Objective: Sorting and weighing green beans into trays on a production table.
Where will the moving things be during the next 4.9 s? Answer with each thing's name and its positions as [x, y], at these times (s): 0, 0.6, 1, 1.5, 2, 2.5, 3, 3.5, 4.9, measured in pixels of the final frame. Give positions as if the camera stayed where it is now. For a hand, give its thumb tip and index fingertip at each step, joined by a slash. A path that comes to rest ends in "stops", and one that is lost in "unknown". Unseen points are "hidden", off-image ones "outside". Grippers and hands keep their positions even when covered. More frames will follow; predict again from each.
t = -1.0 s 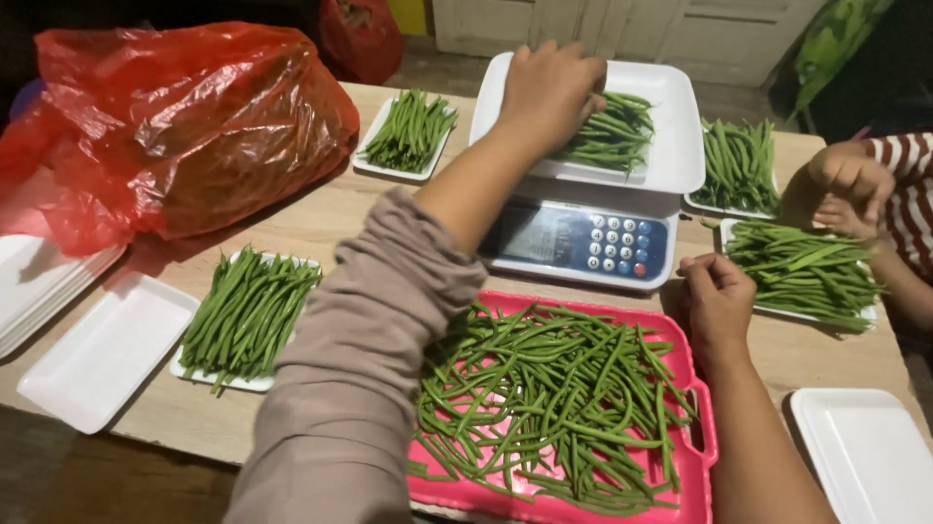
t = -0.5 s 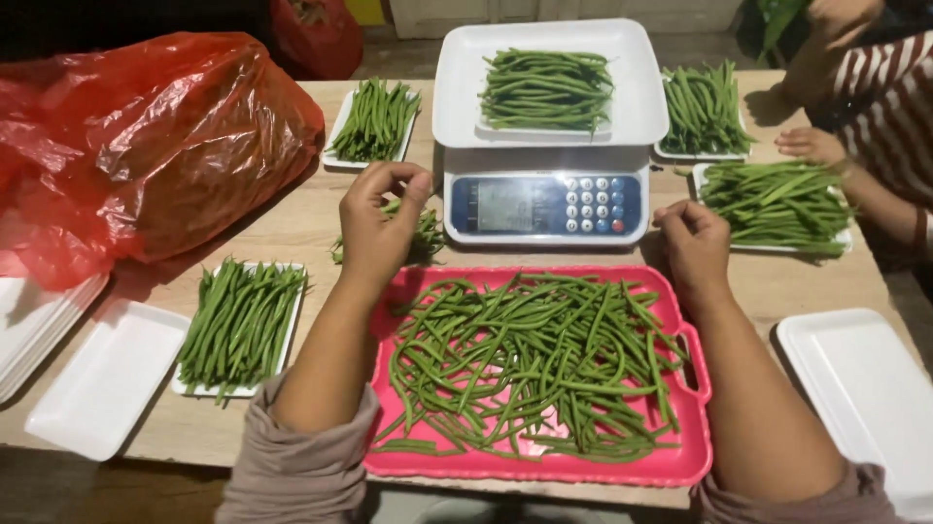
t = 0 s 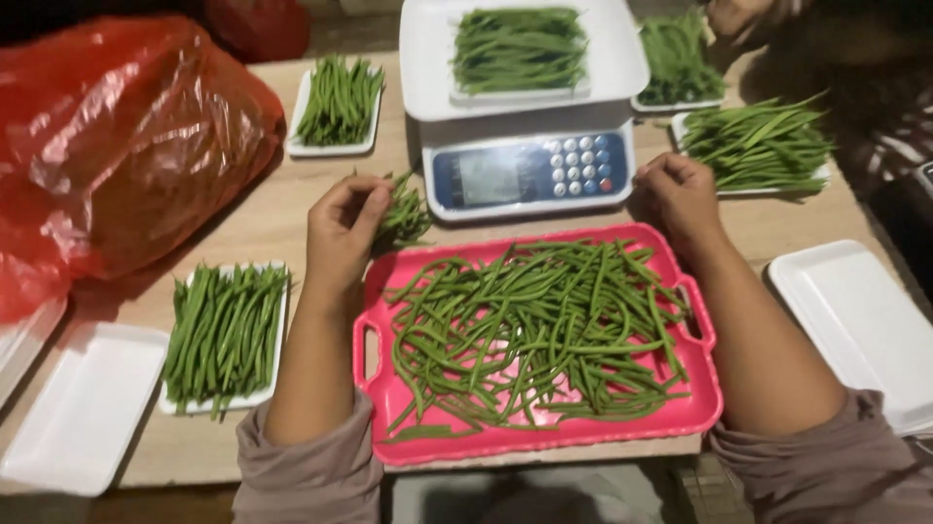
small bunch of green beans: hidden [647, 277] [647, 277] [645, 254] [625, 252] [539, 305] [531, 271] [531, 269] [515, 272]
left hand: [383, 187]/[391, 185] [409, 200]/[415, 196] [413, 202]/[418, 199] [416, 204]/[420, 201] [426, 224]/[433, 208] [524, 302]/[522, 290] [497, 268]/[501, 257] [507, 275]/[509, 264] [501, 273]/[506, 268]
right hand: [636, 170]/[635, 179] [642, 191]/[649, 202] [626, 228]/[624, 235] [642, 228]/[632, 226] [617, 232]/[621, 220] [540, 304]/[539, 290] [556, 272]/[544, 261] [546, 273]/[533, 256] [549, 280]/[539, 273]

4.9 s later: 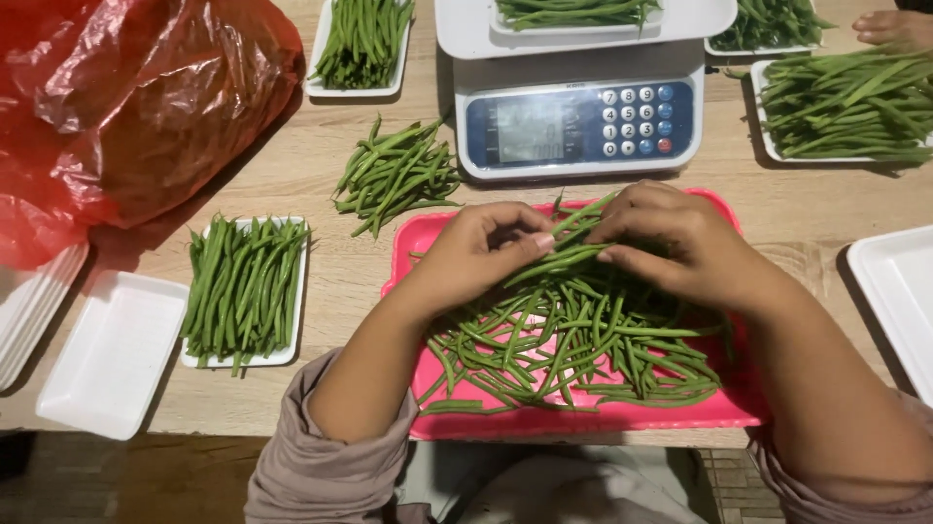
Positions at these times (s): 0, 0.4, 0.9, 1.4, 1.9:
left hand: [550, 244]/[554, 238] [552, 264]/[564, 243] [551, 263]/[562, 242] [553, 267]/[567, 244] [551, 260]/[564, 237]
right hand: [605, 255]/[593, 245] [611, 233]/[602, 215] [622, 230]/[614, 206] [619, 227]/[618, 222] [612, 241]/[599, 191]

